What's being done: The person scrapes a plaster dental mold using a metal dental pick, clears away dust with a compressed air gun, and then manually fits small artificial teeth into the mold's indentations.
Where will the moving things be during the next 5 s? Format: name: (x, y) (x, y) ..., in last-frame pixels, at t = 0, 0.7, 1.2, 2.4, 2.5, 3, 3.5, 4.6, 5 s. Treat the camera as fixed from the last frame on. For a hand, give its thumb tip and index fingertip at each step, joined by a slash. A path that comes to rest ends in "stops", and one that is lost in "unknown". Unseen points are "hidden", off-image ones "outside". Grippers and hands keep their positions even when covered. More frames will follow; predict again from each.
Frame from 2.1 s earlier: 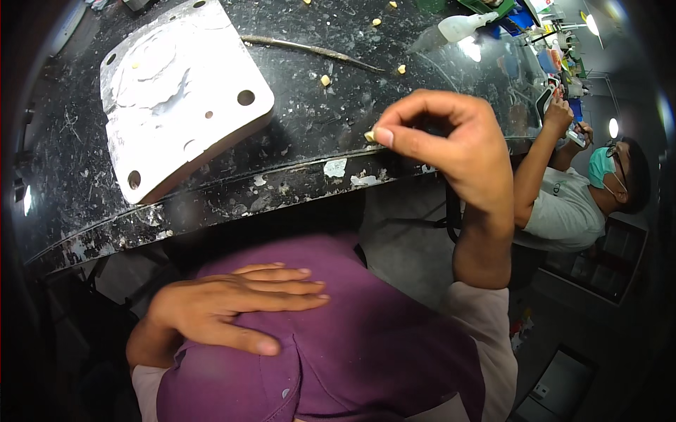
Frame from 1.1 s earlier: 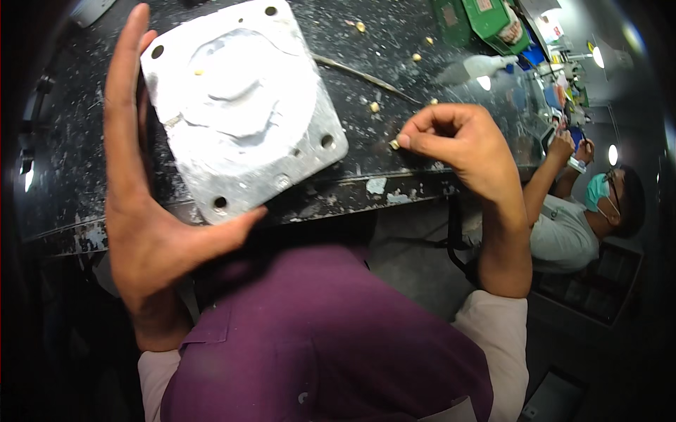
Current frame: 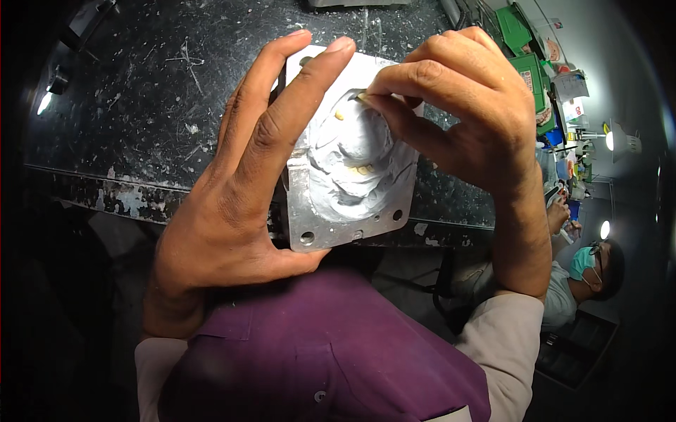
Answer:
metal flask with plaster dental mold: (352, 153) (359, 156) (368, 150) (338, 139) (336, 143) (344, 144) (346, 141) (345, 146) (351, 149)
small yellowish artificial tooth: (361, 97) (372, 105) (382, 97) (357, 83) (355, 82) (359, 83) (371, 84) (369, 86) (379, 91)
small yellowish artificial tooth: hidden hidden hidden (441, 158) (440, 154) (512, 197) (490, 194) (464, 193) (447, 191)
left hand: (312, 233)/(349, 59) (321, 241)/(372, 86) (325, 238)/(387, 78) (329, 241)/(278, 17) (314, 239)/(287, 21) (313, 247)/(306, 27) (340, 241)/(300, 21) (337, 239)/(298, 25) (385, 264)/(301, 32)
right hand: (382, 95)/(379, 82) (395, 97)/(393, 65) (396, 95)/(384, 45) (443, 162)/(446, 152) (443, 162)/(446, 152) (507, 205)/(514, 190) (493, 193)/(489, 182) (467, 191)/(466, 182) (453, 187)/(448, 188)

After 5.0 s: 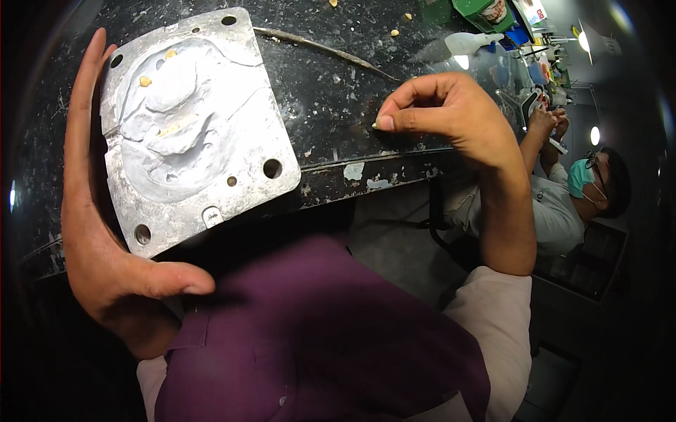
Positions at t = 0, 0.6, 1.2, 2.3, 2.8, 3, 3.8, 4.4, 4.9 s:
metal flask with plaster dental mold: (192, 131) (195, 135) (209, 128) (248, 130) (252, 144) (257, 143) (252, 142) (255, 141) (262, 140)
small yellowish artificial tooth: (170, 54) (170, 59) (186, 57) hidden hidden (256, 94) hidden hidden hidden
small yellowish artificial tooth: (375, 126) (377, 128) (387, 121) (238, 89) (244, 96) (249, 100) (237, 101) (249, 97) (250, 96)
left hand: (219, 290)/(114, 41) (236, 255)/(111, 38) (243, 239)/(126, 36) (265, 213)/(205, 67) (269, 228)/(202, 72) (274, 226)/(217, 74) (269, 220)/(203, 74) (272, 233)/(211, 79) (274, 226)/(231, 95)
right hand: (384, 117)/(382, 119) (387, 118)/(385, 122) (396, 111)/(394, 114) (254, 76)/(236, 68) (257, 82)/(244, 67) (266, 84)/(255, 64) (248, 94)/(215, 46) (281, 81)/(250, 43) (274, 86)/(249, 48)

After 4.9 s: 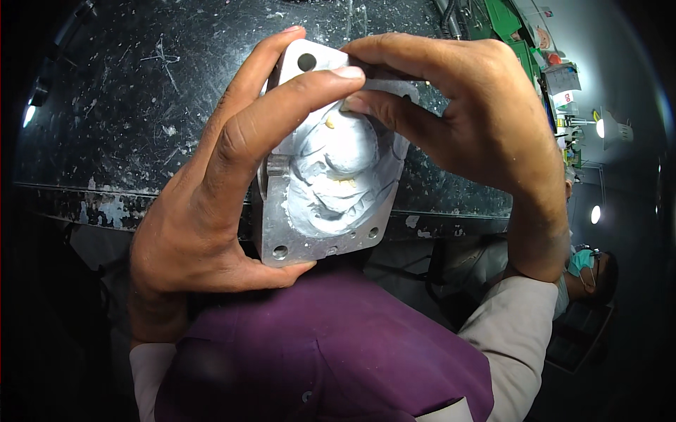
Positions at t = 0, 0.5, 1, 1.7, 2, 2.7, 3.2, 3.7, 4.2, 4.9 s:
metal flask with plaster dental mold: (336, 160) (339, 165) (336, 160) (345, 164) (346, 161) (336, 152) (343, 157) (342, 153) (339, 153) (359, 169)
small yellowish artificial tooth: hidden (354, 106) (350, 104) (360, 104) (361, 101) (357, 99) (366, 101) (365, 98) (365, 98) (416, 137)
small yellowish artificial tooth: (343, 107) (343, 106) (336, 106) (347, 105) (348, 103) (346, 100) (356, 102) (354, 98) (353, 98) (408, 131)
small yellowish artificial tooth: (485, 113) (485, 113) (485, 113) (485, 113) (485, 113) (485, 113) (492, 110) (550, 141) (537, 160) hidden
left hand: (302, 253)/(346, 98) (304, 259)/(344, 100) (301, 252)/(339, 95) (311, 268)/(317, 73) (311, 266)/(314, 61) (307, 258)/(304, 52) (317, 265)/(303, 39) (312, 264)/(312, 48) (321, 265)/(290, 34) (289, 248)/(332, 23)
right hand: (362, 105)/(351, 52) (383, 104)/(359, 54) (587, 175)/(563, 169) (527, 193)/(517, 191) (534, 202)/(519, 203) (517, 170)/(513, 172) (481, 101)/(482, 93) (529, 126)/(510, 109) (521, 142)/(511, 127) (504, 203)/(506, 186)

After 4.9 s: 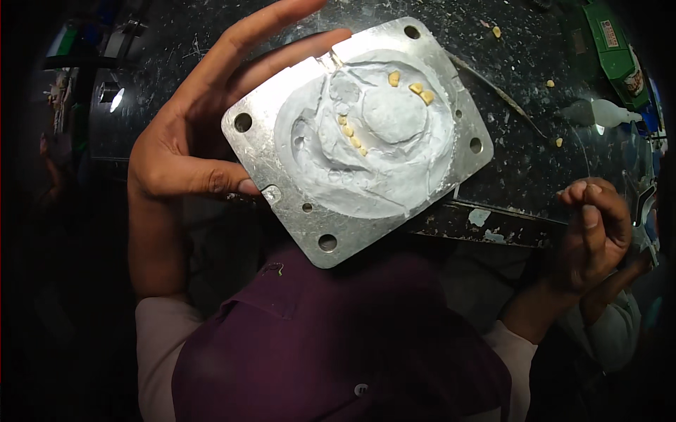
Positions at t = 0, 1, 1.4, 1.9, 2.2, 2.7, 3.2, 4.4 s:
metal flask with plaster dental mold: (359, 137) (327, 183) (327, 183) (327, 183) (327, 183) (327, 183) (346, 151) (309, 164)
small yellowish artificial tooth: (428, 96) (405, 185) (405, 185) (405, 185) (405, 185) (405, 185) (418, 157) (366, 192)
small yellowish artificial tooth: (416, 89) (399, 173) (399, 173) (399, 173) (399, 173) (399, 173) (415, 145) (365, 179)
small yellowish artificial tooth: hidden (380, 290) (365, 306) (370, 276) (373, 275) (536, 205) (500, 175) (463, 178)
left hand: (254, 206)/outside (310, 346)/(339, 231) (312, 335)/(352, 298) (314, 300)/(334, 289) (331, 303)/(336, 291) (317, 270)/(163, 58) (295, 224)/(255, 13) (283, 238)/(251, 40)
right hand: (584, 210)/(588, 184) (350, 302)/(368, 323) (346, 329)/(370, 365) (366, 327)/(380, 294) (380, 318)/(388, 293) (536, 178)/(534, 168) (508, 159)/(504, 156) (513, 159)/(514, 152)

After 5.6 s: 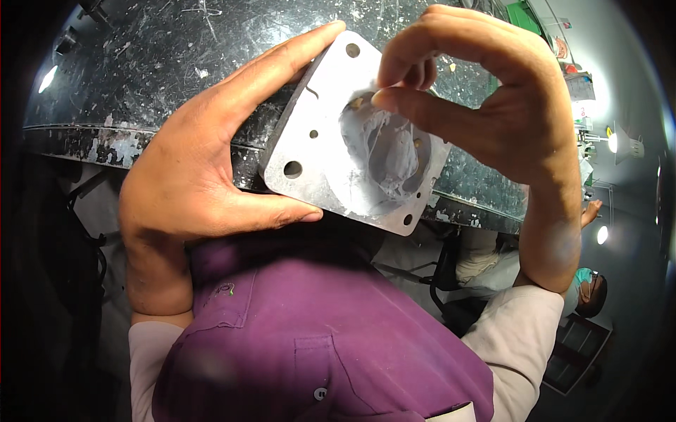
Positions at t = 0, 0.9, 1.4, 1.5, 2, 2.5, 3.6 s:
metal flask with plaster dental mold: (361, 137) (362, 137) (364, 137) (364, 137) (367, 137) (390, 144) (435, 131)
small yellowish artificial tooth: (357, 102) (358, 103) (352, 104) (356, 102) (365, 102) (355, 106) (387, 78)
left hand: (296, 205)/(319, 32) (308, 207)/(338, 30) unknown
right hand: (386, 93)/(389, 73) (379, 98)/(383, 75) (378, 95)/(369, 50) (374, 91)/(368, 42) (385, 95)/(393, 59) (583, 131)/(578, 104) (485, 148)/(487, 140)

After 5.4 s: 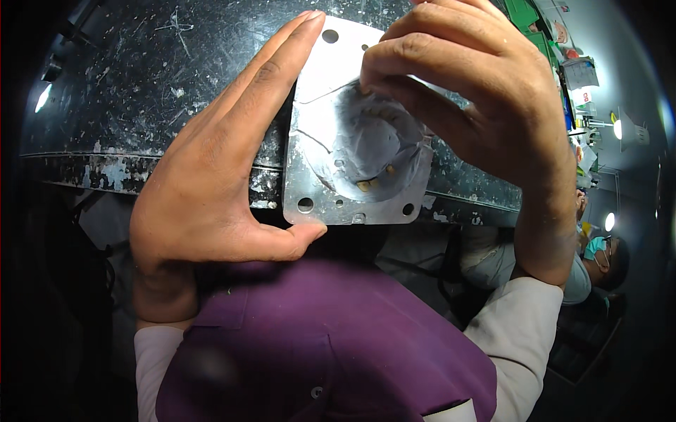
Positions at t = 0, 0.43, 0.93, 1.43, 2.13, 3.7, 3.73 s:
metal flask with plaster dental mold: (361, 127) (363, 128) (363, 132) (354, 125) (334, 112) (332, 97) (333, 98)
small yellowish artificial tooth: (364, 186) (364, 187) (365, 184) (334, 179) (292, 156) (288, 104) (289, 105)
small yellowish artificial tooth: (374, 183) (374, 184) (375, 181) (345, 177) (302, 158) (295, 114) (296, 115)
small yellowish artificial tooth: hidden hidden hidden (393, 83) (377, 80) (400, 96) (400, 96)
small yellowish artificial tooth: (365, 90) (360, 87) (343, 78) (553, 152) (481, 129) (422, 53) (423, 52)
left hand: (293, 182)/(307, 26) (292, 190)/(324, 27) (316, 229)/(332, 28) (279, 213)/(279, 10) (328, 213)/(254, 49) (252, 185)/(244, 25) (252, 185)/(244, 25)
right hand: (380, 86)/(374, 60) (395, 84)/(400, 68) (398, 98)/(398, 75) (555, 163)/(557, 143) (487, 129)/(490, 118) (434, 46)/(407, 26) (433, 44)/(406, 26)

